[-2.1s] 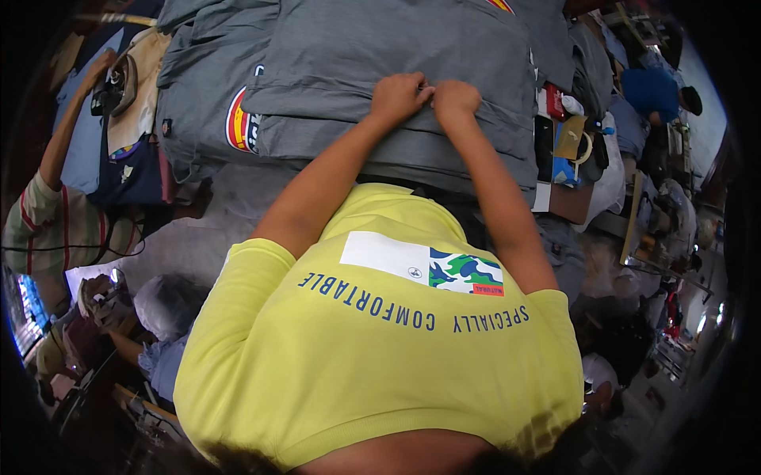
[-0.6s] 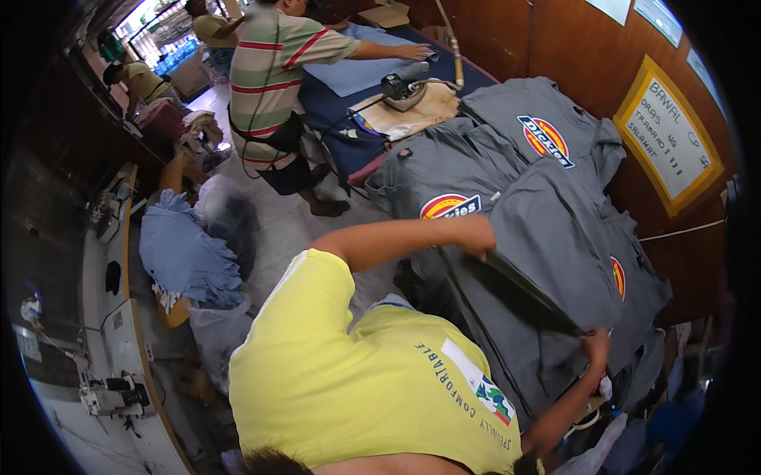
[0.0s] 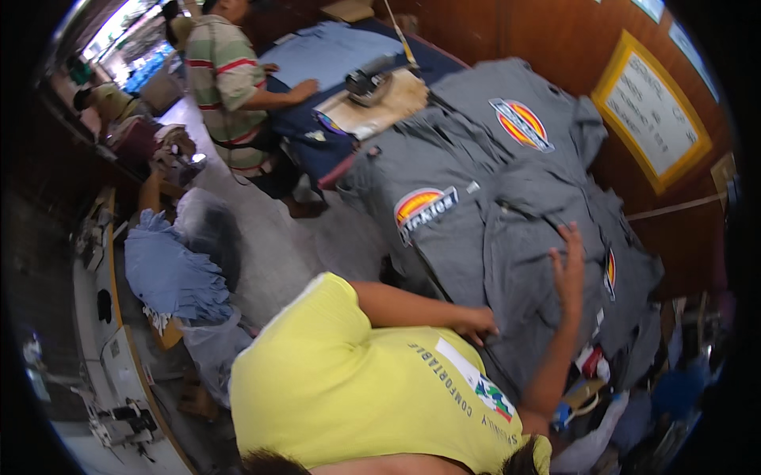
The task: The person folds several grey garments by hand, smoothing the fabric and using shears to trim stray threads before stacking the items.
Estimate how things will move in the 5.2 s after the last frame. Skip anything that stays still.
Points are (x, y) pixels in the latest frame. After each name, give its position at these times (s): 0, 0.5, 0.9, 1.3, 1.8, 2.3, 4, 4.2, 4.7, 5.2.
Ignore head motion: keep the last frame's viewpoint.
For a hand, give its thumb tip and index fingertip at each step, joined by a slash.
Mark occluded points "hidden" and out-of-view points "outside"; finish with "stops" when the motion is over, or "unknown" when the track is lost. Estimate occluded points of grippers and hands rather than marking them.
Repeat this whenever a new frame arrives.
grey T-shirt: (529, 261) (521, 262) (518, 277) (520, 281) (521, 284) (522, 282) (534, 283) (528, 283) (516, 279) (512, 279)
shears with black and red handles: hidden hidden hidden hidden hidden hidden hidden hidden (525, 420) (541, 374)
left hand: (500, 331)/(495, 333) (486, 315)/(480, 317) (492, 296)/(487, 299) (499, 277)/(495, 279) (503, 274)/(500, 276) (504, 277)/(503, 277) (482, 292)/(480, 289) (487, 296)/(480, 294) stops
right hand: (555, 249)/(563, 226) (480, 344)/(496, 339) (487, 342)/(493, 341) (489, 356)/(495, 356) (495, 369)/(500, 370) (491, 376)/(497, 378) (549, 384)/(556, 380) (520, 415)/(527, 412) (532, 426)/(537, 424) (537, 395)/(549, 390)

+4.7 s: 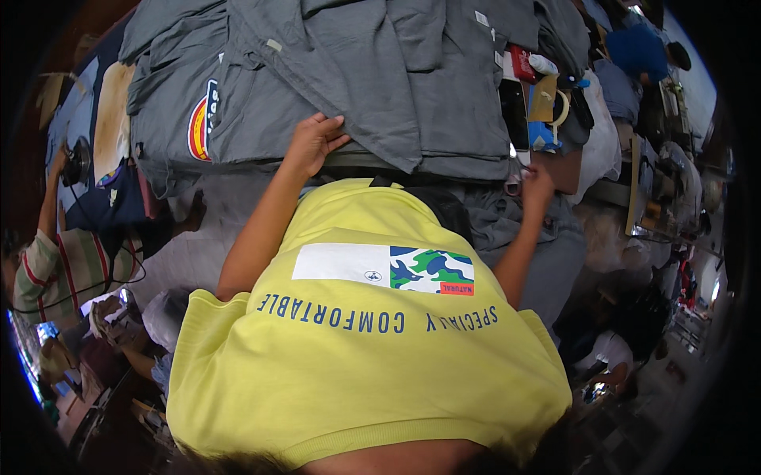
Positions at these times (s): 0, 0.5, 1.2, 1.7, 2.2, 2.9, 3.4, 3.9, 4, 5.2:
grey T-shirt: (345, 71) (341, 75) (342, 72) (337, 69) (339, 66) (336, 64) (334, 61) (334, 61) (335, 60) (332, 54)
shears with black and red handles: (514, 172) (474, 124) (403, 114) (352, 133) (345, 129) (332, 128) (317, 120) (324, 120) (322, 118) (308, 104)
left hand: (340, 116)/(336, 121) (337, 112)/(335, 116) (340, 110)/(341, 108) (344, 110)/(344, 105) (342, 114)/(344, 105) (341, 114)/(342, 107) (343, 112)/(344, 107) (331, 100)/(334, 91) stops
right hand: (527, 173)/(530, 167) (498, 144)/(506, 130) (438, 150)/(441, 116) (384, 164)/(397, 126) (390, 160)/(395, 127) (381, 159)/(391, 121) (372, 153)/(384, 111) (388, 149)/(388, 120) (382, 148)/(389, 118) (367, 140)/(378, 110)

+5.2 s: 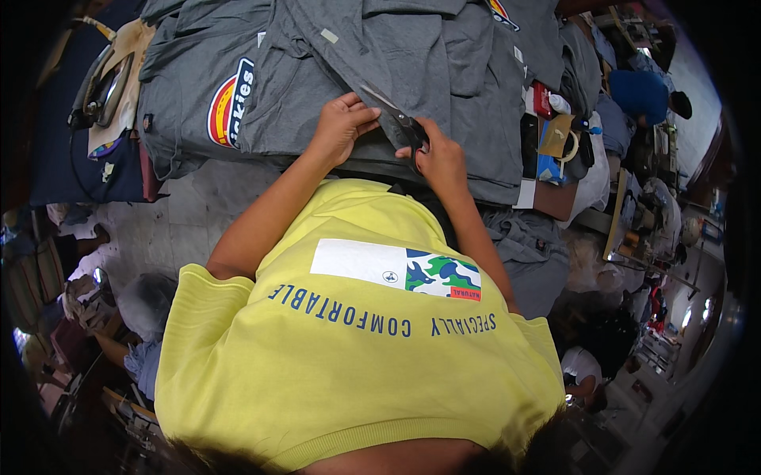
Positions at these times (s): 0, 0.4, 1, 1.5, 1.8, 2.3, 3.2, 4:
grey T-shirt: (386, 62) (387, 63) (393, 59) (446, 69) (414, 68) (445, 70) (412, 109) (407, 76)
shears with black and red handles: (403, 120) (401, 118) (537, 152) (521, 174) stops
left hand: (377, 110)/(378, 99) (376, 110)/(377, 100) (342, 66)/(334, 59) (420, 115)/(426, 93) (422, 157)/(428, 135) (380, 102)/(396, 94) (284, 94)/(290, 95) (203, 72)/(220, 77)
right hand: (404, 153)/(418, 125) (408, 151)/(416, 127) (531, 172)/(542, 159) (528, 120)/(529, 118) (488, 75)/(501, 57) (552, 90)/(549, 67) (540, 121)/(527, 120) (558, 125)/(543, 120)

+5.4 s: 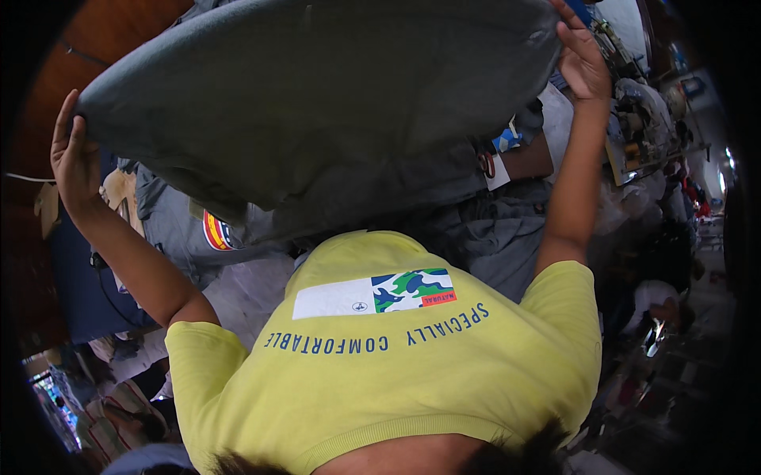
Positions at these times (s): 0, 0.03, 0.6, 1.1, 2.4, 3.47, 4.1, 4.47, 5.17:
grey T-shirt: (321, 107) (323, 105) (371, 108) (439, 117) (635, 198) hidden hidden hidden hidden
grey T-shirt: hidden hidden hidden (309, 107) (309, 107) (309, 107) (327, 127) (309, 123) (328, 156)
left hand: (86, 117)/(82, 90) (89, 115)/(83, 86) (93, 90)/(106, 70) (468, 145)/(502, 98) (417, 168)/(425, 149) (278, 196)/(261, 178) (179, 221)/(165, 224) (39, 154)/(31, 149) (218, 202)/(213, 201)
right hand: (560, 19)/(553, 6) (564, 20)/(556, 2) (603, 73)/(602, 62) (540, 106)/(504, 84) (655, 146)/(660, 148) (467, 128)/(467, 119) (536, 99)/(538, 91) (608, 1)/outside (465, 156)/(461, 153)

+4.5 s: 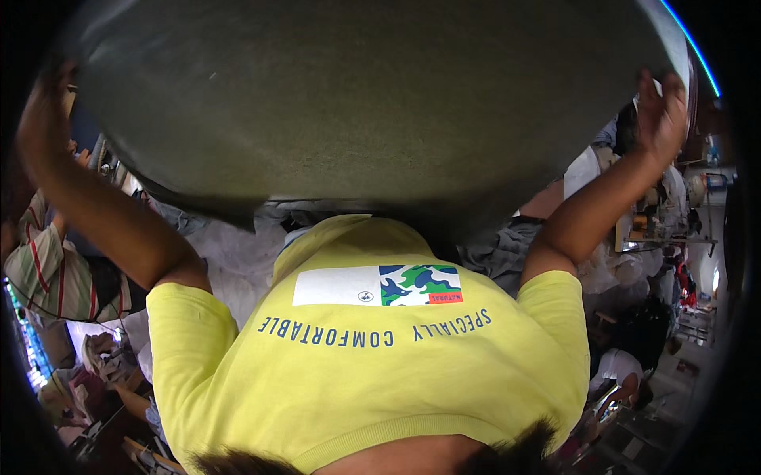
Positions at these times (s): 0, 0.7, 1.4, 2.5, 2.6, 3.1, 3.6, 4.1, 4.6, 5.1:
grey T-shirt: (357, 101) (354, 139) (346, 148) (356, 156) (355, 158) (356, 159) (355, 154) (345, 152) (339, 149) (333, 139)
right hand: (670, 83)/(665, 69) (484, 179)/(481, 176) (467, 198)/(475, 195) (475, 201)/(478, 202) (475, 198)/(478, 200) (474, 200)/(478, 200) (469, 199)/(476, 202) (469, 198)/(475, 202) (376, 184)/(383, 170) (333, 153)/(344, 166)

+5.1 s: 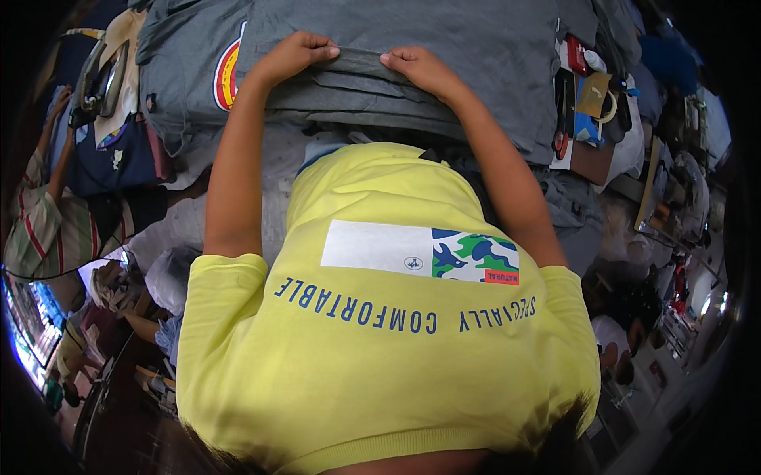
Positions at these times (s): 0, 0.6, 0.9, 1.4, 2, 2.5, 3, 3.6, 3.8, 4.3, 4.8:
grey T-shirt: (392, 42) (382, 39) (384, 39) (389, 39) (398, 41) (418, 51) (426, 45) (430, 58) (434, 58) (435, 59) (460, 44)
left hand: (338, 54)/(336, 58) (342, 44)/(343, 55) (348, 51)/(343, 56) (373, 66)/(364, 59) (366, 67)/(361, 61) (369, 51)/(358, 60) (366, 43)/(354, 54) (324, 97)/(337, 85) (325, 99)/(340, 89) (373, 101)/(395, 93) (309, 27)/(328, 12)
right hand: (382, 57)/(393, 74) (387, 58)/(382, 66) (386, 59)/(382, 65) (384, 64)/(379, 67) (383, 68)/(381, 68) (489, 121)/(491, 109) (519, 124)/(521, 120) (523, 155)/(526, 154) (520, 155)/(523, 154) (518, 154)/(521, 152) (511, 142)/(517, 138)

